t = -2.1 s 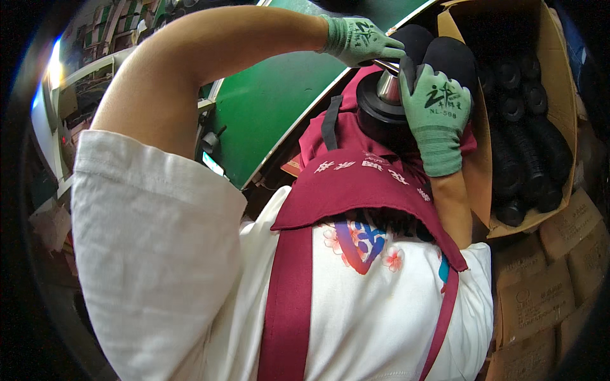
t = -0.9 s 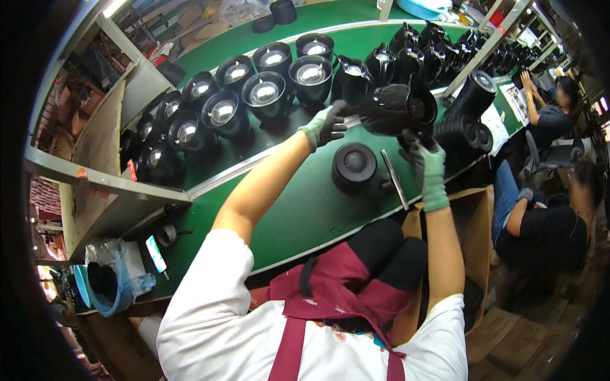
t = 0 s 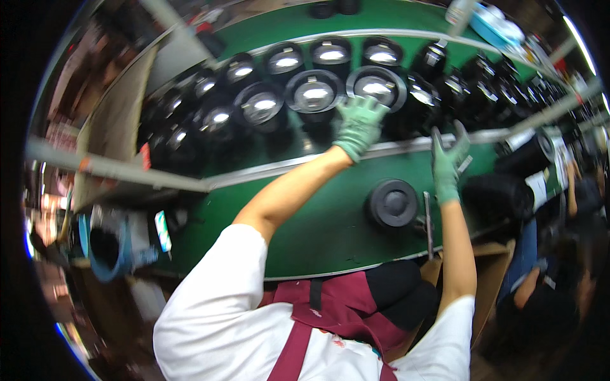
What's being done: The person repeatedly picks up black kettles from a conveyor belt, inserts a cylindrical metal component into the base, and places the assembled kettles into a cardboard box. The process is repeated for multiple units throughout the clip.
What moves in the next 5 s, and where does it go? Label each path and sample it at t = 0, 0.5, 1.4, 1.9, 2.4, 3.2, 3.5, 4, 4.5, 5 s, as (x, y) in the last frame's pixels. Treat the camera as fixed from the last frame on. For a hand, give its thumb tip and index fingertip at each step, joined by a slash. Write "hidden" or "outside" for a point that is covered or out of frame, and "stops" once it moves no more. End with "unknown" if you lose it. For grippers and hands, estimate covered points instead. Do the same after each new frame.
glossy black kettle: (417, 107) (352, 225) (308, 288) (308, 291) (318, 309) (339, 321) (343, 332) (347, 325) (342, 336) (347, 328)
round black base cap: (394, 203) (394, 203) (394, 203) (382, 223) (373, 333) (388, 339) (395, 348) (400, 364) (393, 375) (398, 355)
left hand: (376, 124)/(384, 111) (284, 241)/(262, 196) (288, 299)/(302, 281) (290, 307)/(304, 289) (288, 292)/(305, 277) (310, 297)/(323, 282) (318, 289)/(341, 290) (295, 257)/(315, 263) (326, 292)/(343, 287) (317, 279)/(331, 272)
right hand: (432, 132)/(454, 123) (388, 260)/(400, 246) (371, 285)/(378, 268) (374, 226)/(394, 198) (367, 361)/(390, 311) (388, 345)/(397, 320) (384, 362)/(408, 329) (384, 376)/(414, 347) outside/(394, 375) (384, 355)/(408, 344)

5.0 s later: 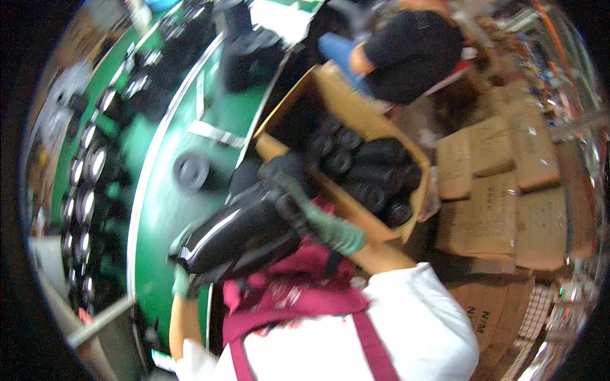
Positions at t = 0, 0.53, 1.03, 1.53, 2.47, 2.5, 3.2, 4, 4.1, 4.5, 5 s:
glossy black kettle: (238, 234) (245, 223) (243, 227) (285, 192) (277, 251) (277, 248) (274, 252) stops
metal T-handle socket wrench: (215, 135) (215, 135) (215, 135) (215, 135) (215, 135) (215, 135) (241, 169) (274, 204) (269, 211) (278, 233) (252, 225)
round black base cap: (284, 195) (297, 185) (292, 199) (290, 204) (285, 215) (282, 218) (270, 236) stops
left hand: (182, 236)/(194, 224) (182, 230)/(198, 220) (193, 236)/(205, 222) (243, 229)/(202, 181) (270, 289)/(257, 267) (264, 281)/(244, 254) (240, 235)/(222, 203) (269, 216)/(259, 211) (264, 219)/(256, 211) (298, 171)/(295, 155) (249, 213)/(242, 214)
right hand: (272, 210)/(264, 179) (284, 199)/(277, 177) (287, 206)/(274, 174) (292, 194)/(282, 176) (306, 221)/(285, 181) (294, 232)/(273, 191) (267, 172)/(261, 162) (283, 181)/(273, 176) (280, 186)/(273, 179) (267, 293)/(260, 284) (232, 191)/(229, 187)

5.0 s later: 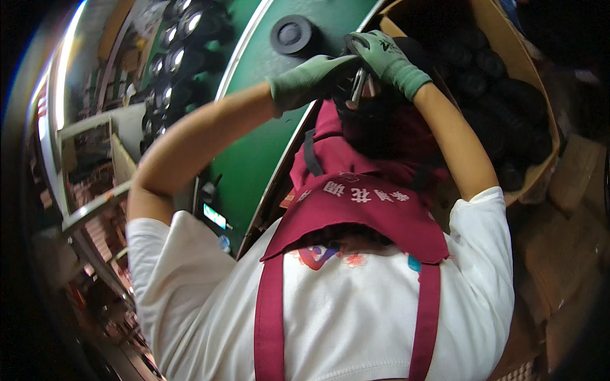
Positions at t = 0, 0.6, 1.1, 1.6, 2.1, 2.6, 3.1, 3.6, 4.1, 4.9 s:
glossy black kettle: (373, 124) (373, 124) (373, 124) (373, 124) (373, 124) (392, 124) (389, 133) (382, 166) (381, 177) (378, 132)
metal T-handle socket wrench: (362, 84) (351, 83) (378, 88) (382, 95) (434, 9) (349, 17) (343, 25) (343, 25) (343, 25) (346, 20)
round black base cap: (368, 98) (368, 98) (368, 98) (368, 98) (368, 98) (397, 107) (392, 113) (387, 158) (385, 170) (383, 111)
left hand: (362, 66)/(354, 68) (347, 96)/(353, 66) (365, 99)/(383, 76) (391, 91)/(412, 86) (389, 58)/(381, 13) (399, 152)/(397, 103) (398, 142)/(389, 105) (380, 202)/(357, 121) (378, 187)/(364, 133) (370, 113)/(372, 96)
right hand: (350, 44)/(348, 41) (355, 72)/(373, 69) (398, 104)/(411, 105) (376, 113)/(392, 121) (437, 46)/(431, 47) (368, 23)/(378, 19) (415, 118)/(420, 109) (411, 144)/(402, 111) (405, 153)/(397, 128) (357, 34)/(364, 27)

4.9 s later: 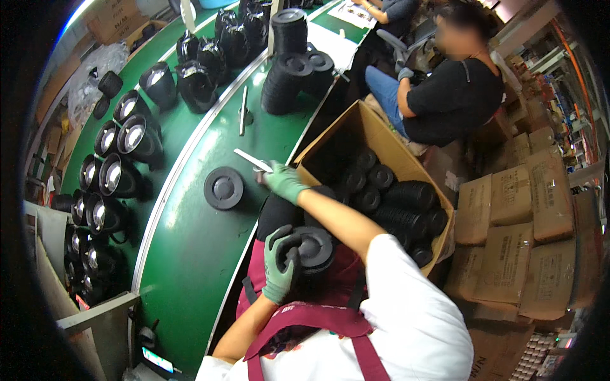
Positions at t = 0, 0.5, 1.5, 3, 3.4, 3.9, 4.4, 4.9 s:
metal T-handle socket wrench: (261, 167) (316, 228) (319, 243) (313, 259) (322, 255) (302, 175) (247, 175) (245, 179)
left hand: (297, 251)/(296, 237) (309, 239)/(305, 218) (301, 254)/(300, 238) (315, 258)/(329, 255) (332, 245)/(345, 243) (283, 272)/(273, 239) unknown
right hand: (266, 176)/(270, 168) (333, 234)/(322, 218) (331, 239)/(328, 235) (315, 279)/(322, 282) (325, 273)/(331, 281) (300, 186)/(301, 189) (265, 182)/(274, 160) (348, 228)/(344, 211)

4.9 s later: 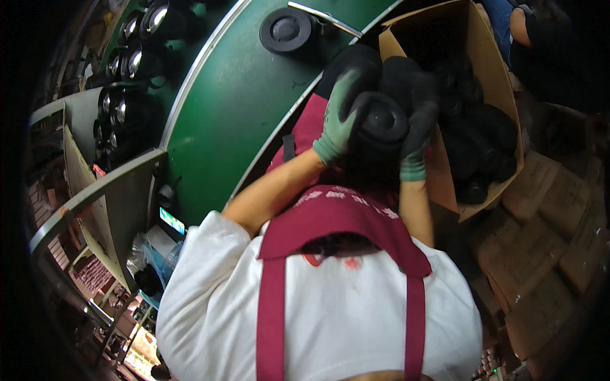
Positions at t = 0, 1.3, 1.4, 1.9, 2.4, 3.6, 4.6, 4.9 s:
glossy black kettle: (376, 141) (371, 145) (369, 141) (373, 131) (357, 135) (303, 113) (302, 116) (305, 123)
round black base cap: (380, 119) (377, 120) (373, 117) (368, 100) (218, 113) (224, 111) stops
round black base cap: outside outside outside outside hidden outside (389, 92) (389, 107)
left hand: (350, 89)/(341, 60) (366, 148)/(380, 88) (362, 147)/(382, 88) (363, 108)/(369, 76) (232, 116)/(214, 103) (275, 122)/(282, 104) (247, 143)/(257, 122) (244, 139)/(258, 120)
right hand: (434, 111)/(435, 91) (411, 112)/(393, 94) (400, 117)/(394, 98) (403, 101)/(397, 86) (371, 159)/(366, 126) outside (386, 116)/(390, 63) (376, 145)/(386, 77)

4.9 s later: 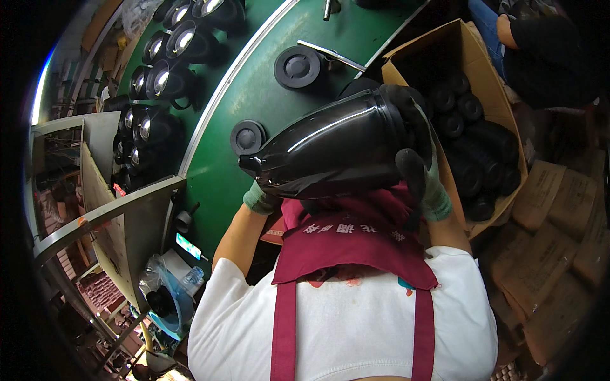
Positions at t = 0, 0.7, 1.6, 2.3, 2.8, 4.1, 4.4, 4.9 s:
glossy black kettle: (329, 148) (322, 149) (335, 153) (330, 160) (330, 152) (348, 157) (385, 163) (404, 166)
round black base cap: (404, 129) (405, 139) (418, 151) (394, 159) (409, 137) (427, 157) hidden hidden
left hand: (271, 164)/(283, 146) (295, 161)/(300, 138) (295, 161)/(298, 130) (307, 162)/(315, 141) (280, 146)/(294, 119) (303, 149)/(311, 128) (345, 165)/(338, 111) (379, 219)/(376, 183)
right hand: (396, 162)/(400, 102) (411, 157)/(414, 99) (423, 141)/(408, 93) (392, 181)/(398, 110) (409, 143)/(407, 106) (417, 162)/(416, 125) (414, 159)/(408, 133) (417, 168)/(414, 146)

